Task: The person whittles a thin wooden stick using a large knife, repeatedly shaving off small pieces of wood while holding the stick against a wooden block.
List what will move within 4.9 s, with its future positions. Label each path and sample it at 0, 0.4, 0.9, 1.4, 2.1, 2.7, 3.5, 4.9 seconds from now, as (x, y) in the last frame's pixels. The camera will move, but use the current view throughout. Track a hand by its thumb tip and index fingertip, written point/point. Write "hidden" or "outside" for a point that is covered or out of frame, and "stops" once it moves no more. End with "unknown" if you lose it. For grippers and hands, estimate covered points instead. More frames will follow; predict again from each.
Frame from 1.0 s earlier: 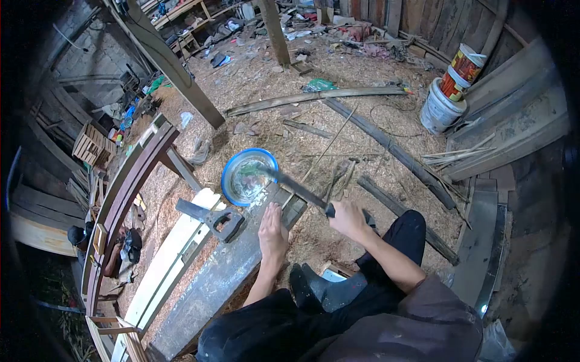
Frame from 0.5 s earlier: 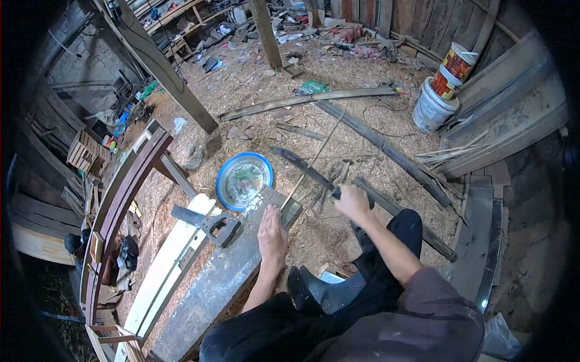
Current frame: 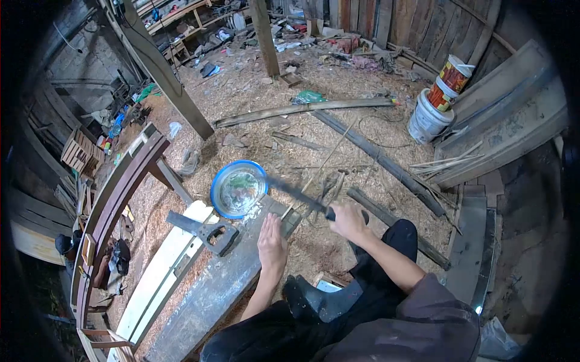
large knife with black handle: (308, 200) (311, 198) (319, 180) (295, 202) (290, 210) (291, 211) (294, 204) (301, 191)
thin wooden stick: (319, 168) (320, 169) (320, 169) (299, 183) (291, 188) (304, 171) (300, 174) (305, 167)
right hand: (333, 217)/(336, 209) (335, 210)/(336, 199) (335, 211)/(339, 203) (322, 228)/(324, 216) (319, 235)/(320, 223) (325, 232)/(323, 221) (325, 226)/(323, 214) (320, 209)/(329, 205)

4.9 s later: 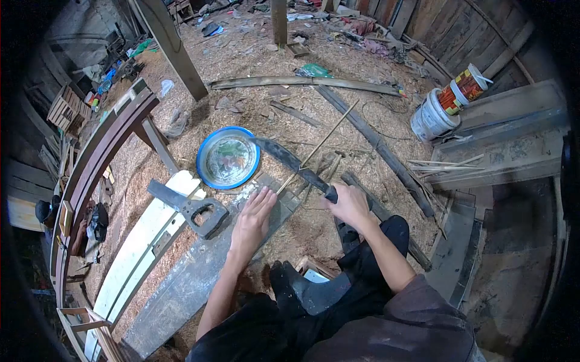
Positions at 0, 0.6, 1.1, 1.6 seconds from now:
large knife with black handle: (305, 174) (310, 169) (304, 173) (315, 163)
right hand: (324, 197)/(334, 194) (331, 199)/(336, 189) (321, 206)/(324, 199) (320, 197)/(334, 196)

